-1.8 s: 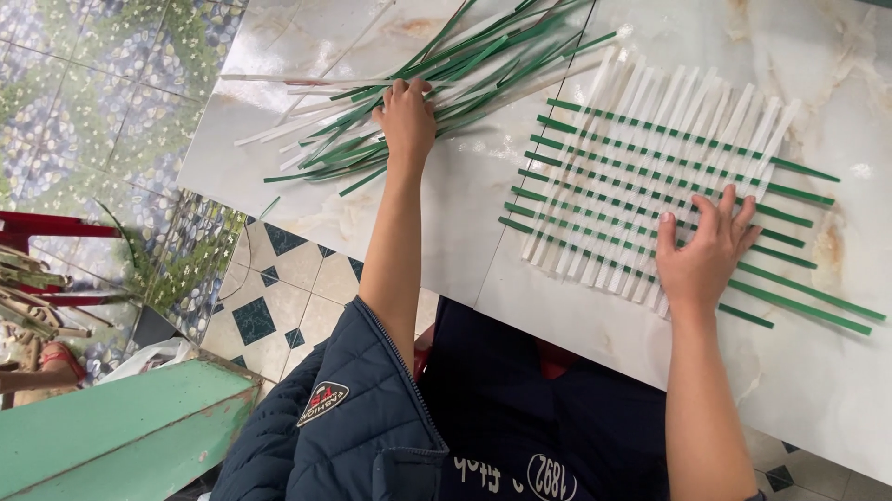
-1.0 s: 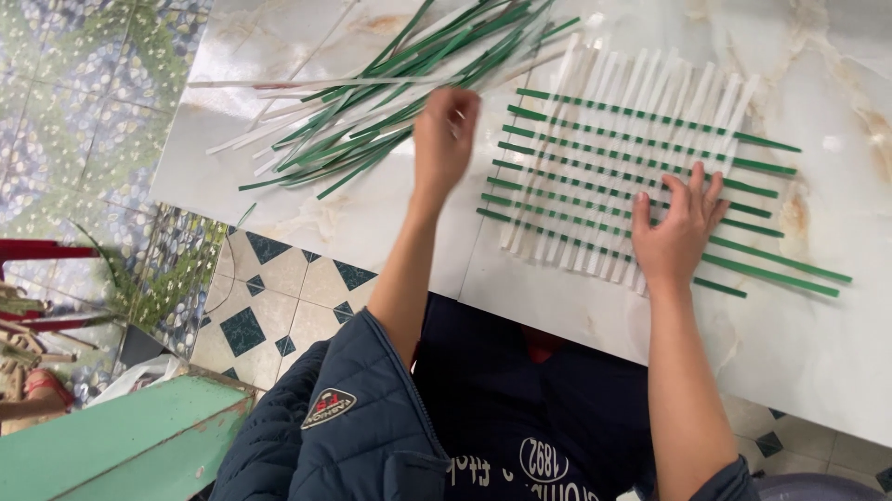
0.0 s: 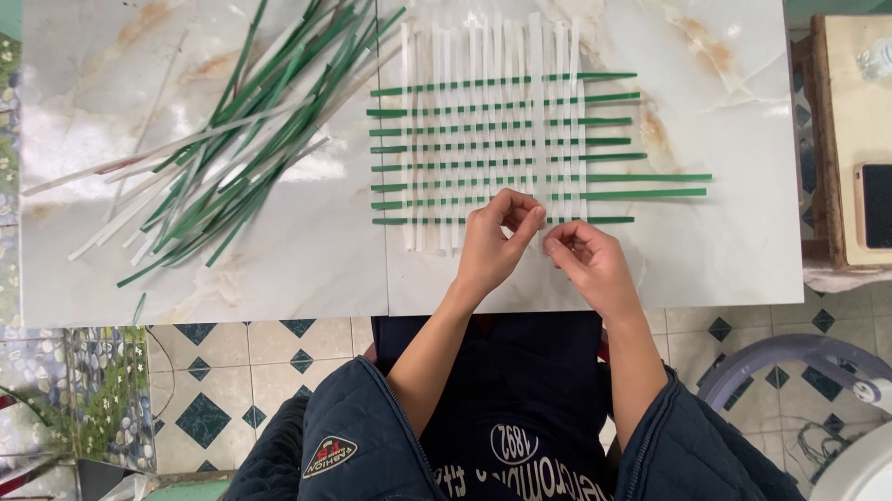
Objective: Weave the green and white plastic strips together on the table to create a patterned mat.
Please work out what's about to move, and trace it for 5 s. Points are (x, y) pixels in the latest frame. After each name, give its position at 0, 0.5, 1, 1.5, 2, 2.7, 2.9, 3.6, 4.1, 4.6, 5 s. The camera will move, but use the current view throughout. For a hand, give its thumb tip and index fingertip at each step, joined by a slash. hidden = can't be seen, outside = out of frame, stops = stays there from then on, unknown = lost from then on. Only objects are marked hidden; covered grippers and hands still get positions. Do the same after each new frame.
translucent white plastic strip: (538, 128) (593, 120) (584, 124) (583, 126) (579, 128) (502, 244) (511, 248) (684, 260) (667, 274) (659, 268) (651, 263)
left hand: (544, 212)/(541, 212) (497, 244)/(499, 239) (503, 245)/(507, 244) (502, 244)/(507, 244) (500, 246)/(505, 246) (492, 247)/(497, 223) (503, 243)/(511, 248) (548, 234)/(554, 231) (596, 213)/(610, 165) stops
right hand: (548, 242)/(545, 241) (599, 171)/(600, 179) (593, 172)/(599, 185) (590, 169)/(596, 186) (582, 168)/(592, 173) (560, 280)/(560, 277) (561, 269)/(566, 269) (684, 256)/(684, 256) (669, 275)/(662, 281) (663, 265)/(655, 268) (658, 259)/(648, 255)

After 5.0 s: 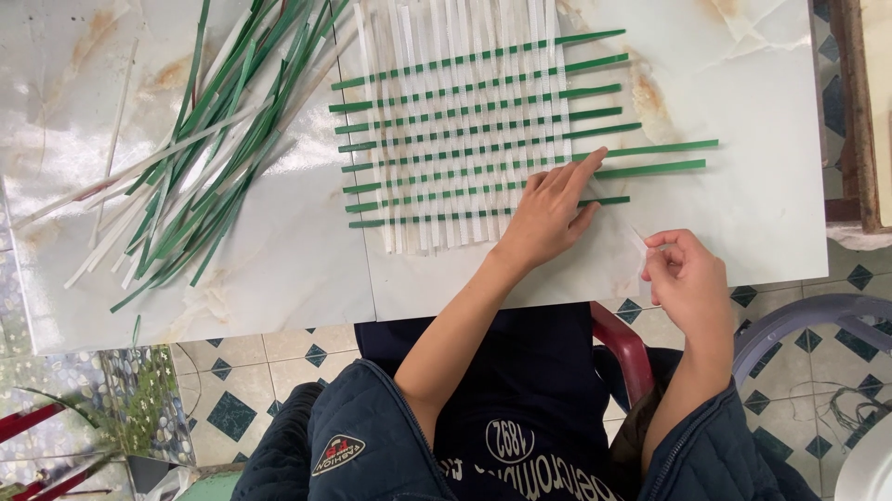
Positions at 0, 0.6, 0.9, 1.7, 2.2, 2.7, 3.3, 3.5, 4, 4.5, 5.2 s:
translucent white plastic strip: (651, 259) (656, 259) (655, 259) (651, 270) (616, 275) (603, 275) (601, 273) (602, 273) (603, 268) (596, 266) (588, 259)
left hand: (590, 204)/(601, 154) (575, 158)/(599, 121) (572, 155)/(596, 129) (580, 147)/(599, 131) (579, 155)/(598, 122) (579, 153)/(602, 124) (585, 166)/(604, 127) (585, 167)/(604, 123) (580, 162)/(592, 111) (585, 154)/(588, 108) (588, 151)/(581, 116)
right hand: (657, 255)/(647, 251) (643, 262)/(652, 241) (653, 262)/(649, 251) (650, 270)/(647, 277) (614, 272)/(612, 273) (605, 275)/(601, 282) (606, 272)/(602, 279) (606, 271)/(601, 278) (603, 269)/(603, 275) (594, 267)/(597, 274) (587, 263)/(589, 270)

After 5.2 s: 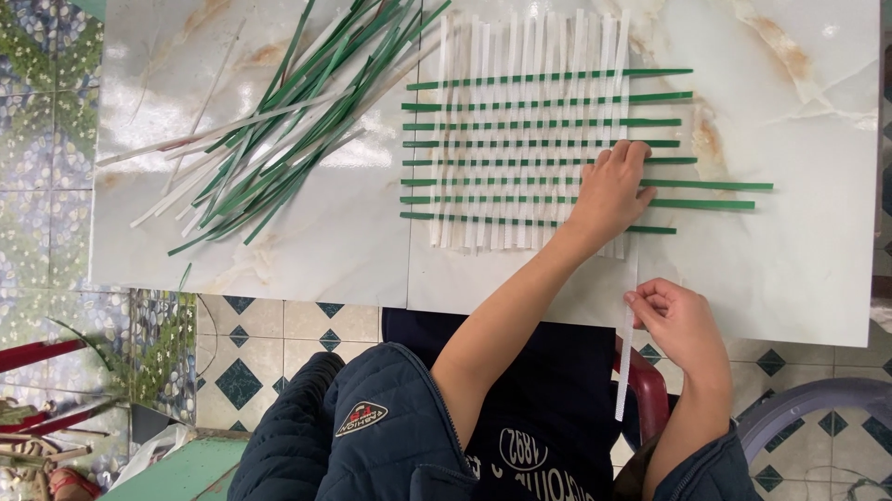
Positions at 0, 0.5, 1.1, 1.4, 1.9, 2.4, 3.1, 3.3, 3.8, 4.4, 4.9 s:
translucent white plastic strip: (630, 295) (634, 293) (642, 286) (645, 285) (651, 278) (648, 271) (646, 255) (645, 255) (645, 253) stops
left hand: (646, 191)/(645, 157) (652, 194)/(647, 150) (625, 155)/(646, 129) (634, 147)/(660, 121) (645, 151)/(663, 125) (647, 141)/(665, 128) (635, 145)/(662, 124) (637, 143)/(663, 124) (636, 140)/(672, 123) (634, 141)/(671, 121) (629, 139)/(666, 111)
right hand: (629, 299)/(629, 306) (633, 295)/(632, 302) (645, 284)/(638, 286) (646, 287)/(640, 290) (652, 281)/(646, 289) (646, 290)/(640, 302) (644, 279)/(639, 287) (642, 276)/(635, 283) (642, 274)/(636, 283) (643, 275)/(637, 286) (638, 268)/(632, 279)

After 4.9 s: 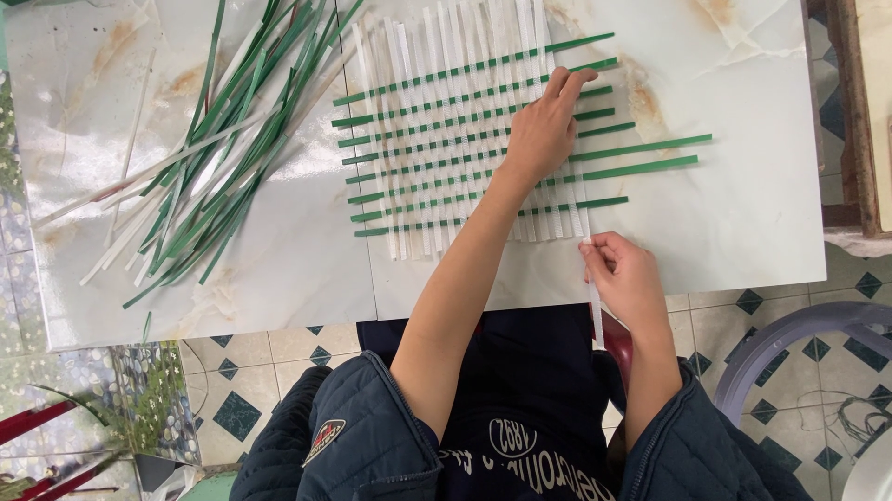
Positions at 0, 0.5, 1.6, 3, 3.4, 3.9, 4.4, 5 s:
translucent white plastic strip: (584, 223) (583, 213) (578, 204) (575, 186) (574, 183) (575, 180) (574, 177) (572, 170)
left hand: (559, 114)/(588, 81) (553, 113)/(572, 62) (552, 85)/(562, 47) (547, 89)/(561, 44) (547, 94)/(561, 43) (546, 93)/(559, 33) (544, 95)/(556, 28) (543, 96)/(549, 28)

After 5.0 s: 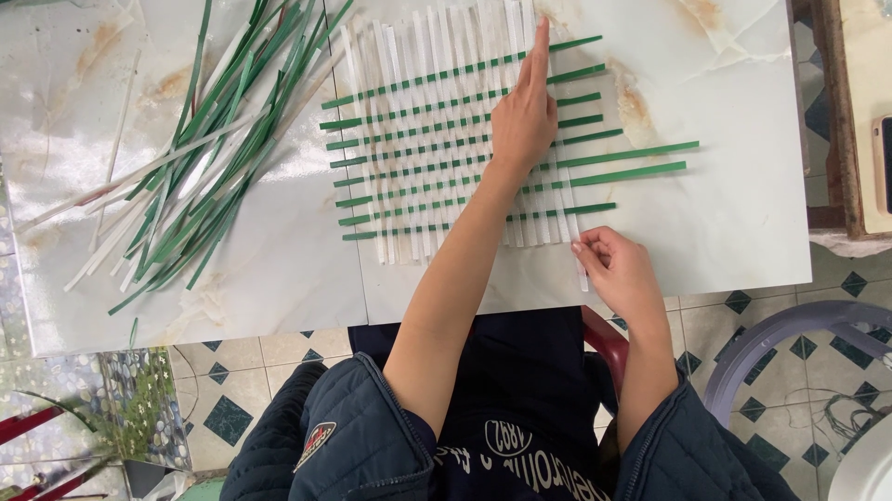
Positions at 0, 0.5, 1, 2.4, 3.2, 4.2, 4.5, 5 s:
translucent white plastic strip: (564, 171) (555, 169) (554, 175) (556, 170) (556, 171) (524, 180) stops
left hand: (536, 97)/(541, 29) (502, 79)/(511, 49) (476, 120)/(439, 71) (474, 118)/(440, 82) (475, 119)/(442, 85) (477, 116)/(430, 77) (483, 118)/(431, 75) (485, 115)/(415, 61)
right hand: (575, 246)/(576, 251) (569, 241)/(569, 249) (555, 144)/(571, 116) (572, 92)/(568, 63) (567, 106)/(560, 59) (551, 365)/(497, 347) (565, 483)/(512, 464) (517, 115)/(524, 88)

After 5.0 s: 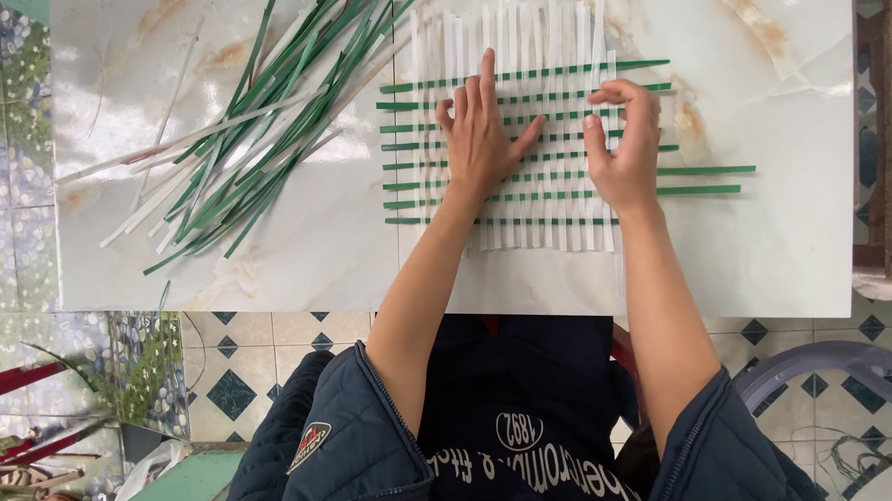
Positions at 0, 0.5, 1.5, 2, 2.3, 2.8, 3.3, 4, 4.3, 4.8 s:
left hand: (546, 115)/(487, 54) (548, 117)/(490, 54) (541, 113)/(487, 55) (539, 111)/(486, 57) (538, 112)/(487, 58) (537, 113)/(489, 65) (534, 110)/(494, 72) (545, 110)/(512, 86) (615, 181)/(595, 111) (619, 195)/(602, 124)
right hand: (589, 117)/(601, 90) (569, 120)/(578, 69) (565, 108)/(564, 54) (564, 109)/(564, 56) (563, 110)/(561, 65) (562, 111)/(562, 63) (563, 108)/(565, 63) (661, 279)/(656, 291) (627, 284)/(641, 271) (625, 262)/(632, 254)

